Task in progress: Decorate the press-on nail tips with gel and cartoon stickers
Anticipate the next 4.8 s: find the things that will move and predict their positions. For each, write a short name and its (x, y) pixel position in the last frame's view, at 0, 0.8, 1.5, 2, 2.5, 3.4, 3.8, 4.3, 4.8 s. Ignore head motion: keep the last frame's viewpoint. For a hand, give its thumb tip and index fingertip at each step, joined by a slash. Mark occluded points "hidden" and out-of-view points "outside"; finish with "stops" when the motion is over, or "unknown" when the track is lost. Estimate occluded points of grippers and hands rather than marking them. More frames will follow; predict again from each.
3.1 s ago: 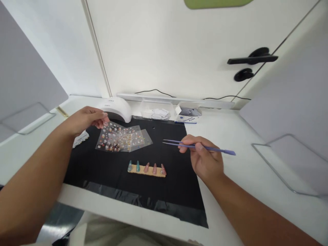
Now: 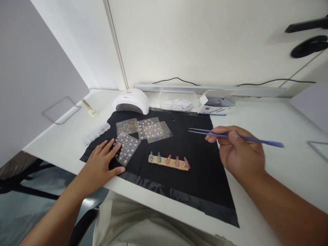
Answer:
purple tweezers: (235, 137) (237, 140) (236, 141) (287, 150) (224, 140) (226, 143) (215, 147) (208, 147) (211, 149)
Hello Kitty sticker sheet: (125, 148) (128, 163) (121, 189) (173, 139) (172, 147) (180, 148) (176, 150) (173, 148) (176, 147)
left hand: (121, 165)/(120, 144) (122, 178)/(124, 159) (103, 184)/(115, 184) (154, 135)/(161, 136) (161, 148)/(163, 153) (160, 145)/(165, 121) (162, 149)/(167, 127) (161, 149)/(166, 138) (162, 156)/(168, 135)
right hand: (227, 129)/(216, 130) (229, 130)/(213, 133) (232, 130)/(215, 132) outside/(293, 145) (231, 132)/(209, 131) (241, 141)/(216, 139) (228, 144)/(204, 145) (220, 146)/(198, 146) (222, 149)/(197, 145)

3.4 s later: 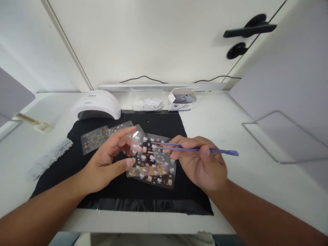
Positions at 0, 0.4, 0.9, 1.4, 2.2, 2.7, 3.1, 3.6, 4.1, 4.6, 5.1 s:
purple tweezers: (195, 149) (186, 155) (179, 156) (182, 157) (181, 157) (184, 157) (184, 156) (184, 157) (188, 157) stops
Hello Kitty sticker sheet: (152, 160) (149, 163) (146, 160) (148, 159) (147, 154) (150, 157) (151, 155) (149, 155) (148, 150) stops
left hand: (132, 158)/(134, 128) (135, 162)/(137, 136) (135, 160)/(139, 147) (137, 169)/(139, 145) (134, 160)/(137, 145) (136, 163)/(137, 144) (136, 163)/(139, 146) (134, 158)/(137, 143) (130, 152)/(134, 144) (134, 162)/(136, 145) (138, 166)/(141, 146)
right hand: (206, 144)/(186, 146) (196, 149)/(176, 154) (190, 152)/(170, 157) (192, 154)/(169, 155) (191, 157)/(168, 158) (194, 156)/(170, 157) (196, 156)/(171, 157) (196, 156)/(171, 157) (199, 155)/(174, 157) (197, 155)/(174, 156) (196, 157)/(172, 158)

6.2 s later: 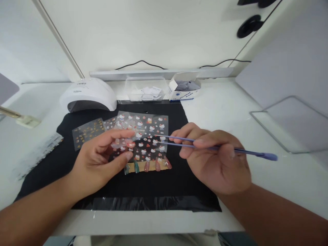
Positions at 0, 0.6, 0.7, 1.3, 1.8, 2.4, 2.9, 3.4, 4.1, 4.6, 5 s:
purple tweezers: (214, 147) (216, 144) (214, 145) (208, 161) (216, 180) (210, 161) (203, 164) (209, 168) (212, 177) (215, 181) (214, 181)
Hello Kitty sticker sheet: (141, 137) (140, 136) (140, 136) (140, 137) (146, 142) (134, 133) (138, 137) (144, 143) (146, 142) stops
left hand: (132, 152)/(134, 134) (131, 150)/(133, 133) (131, 151)/(132, 133) (131, 152)/(134, 134) (130, 159)/(142, 143) (127, 149)/(128, 131) (128, 153)/(133, 136) (130, 158)/(140, 142) (132, 159)/(143, 148) (133, 155)/(142, 147) (133, 156)/(141, 148)
right hand: (232, 144)/(197, 146) (205, 144)/(199, 139) (202, 146)/(194, 142) (194, 168)/(182, 160) (190, 189)/(175, 182) (194, 163)/(183, 155) (185, 170)/(176, 163) (194, 175)/(176, 163) (195, 186)/(172, 171) (196, 192)/(172, 174) (193, 189)/(171, 174)

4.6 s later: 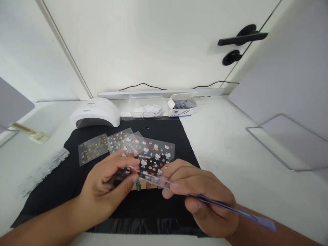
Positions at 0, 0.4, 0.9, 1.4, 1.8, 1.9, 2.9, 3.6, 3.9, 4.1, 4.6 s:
purple tweezers: (203, 198) (202, 198) (202, 196) (201, 194) (198, 185) (198, 183) (200, 183) (202, 194) (200, 193) (196, 189) (192, 183)
left hand: (133, 172)/(142, 165) (134, 173)/(141, 165) (133, 174)/(141, 166) (133, 175)/(139, 164) (136, 174)/(139, 159) (136, 176)/(140, 158) (136, 177)/(141, 160) (135, 175)/(140, 161) (135, 174)/(138, 164) (135, 173)/(140, 164) (132, 174)/(140, 169)
right hand: (189, 209)/(168, 191) (186, 206)/(166, 191) (188, 204)/(167, 190) (189, 202)/(171, 187) (188, 190)/(171, 177) (189, 188)/(172, 175) (191, 189)/(175, 178) (188, 204)/(168, 192) (186, 201)/(165, 188) (185, 196)/(166, 183) (185, 189)/(166, 179)

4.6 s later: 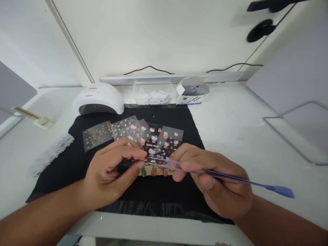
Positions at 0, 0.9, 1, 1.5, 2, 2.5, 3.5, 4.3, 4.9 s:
Hello Kitty sticker sheet: (155, 146) (153, 146) (153, 146) (152, 147) (153, 148) (152, 149) (156, 151) (155, 153) (156, 155)
left hand: (139, 161)/(149, 157) (142, 159)/(149, 154) (142, 161)/(149, 154) (142, 161)/(149, 160) (142, 163)/(147, 163) (142, 165)/(145, 164) (144, 166)/(155, 153) (144, 167)/(153, 164) (145, 168)/(150, 165)
right hand: (203, 180)/(182, 167) (200, 176)/(179, 166) (202, 176)/(180, 166) (201, 176)/(180, 166) (203, 177)/(182, 169) (205, 174)/(184, 167) (207, 181)/(184, 172) (207, 184)/(184, 174) (208, 186)/(183, 176)

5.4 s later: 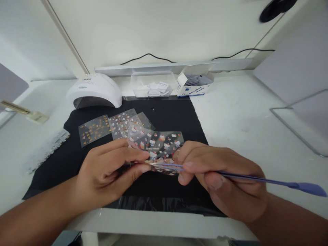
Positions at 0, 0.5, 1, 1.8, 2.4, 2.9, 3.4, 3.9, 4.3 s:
purple tweezers: (231, 176) (230, 175) (226, 168) (213, 148) (229, 166) (201, 153) (198, 151) stops
Hello Kitty sticker sheet: (156, 150) (155, 152) (154, 151) (130, 128) (131, 132) stops
left hand: (148, 163)/(152, 159) (144, 162)/(151, 154) (145, 160)/(153, 151) (127, 130)/(121, 118) (148, 174)/(157, 154) (151, 169)/(155, 162) (151, 171)/(155, 158) (143, 172)/(152, 169) (145, 170)/(155, 170)
right hand: (212, 180)/(186, 167) (205, 175)/(184, 165) (209, 168)/(188, 163) (187, 144)/(182, 146) (190, 158)/(185, 160) (180, 148)/(175, 153) (178, 148)/(174, 153) (178, 148)/(172, 150) (179, 148)/(172, 151)

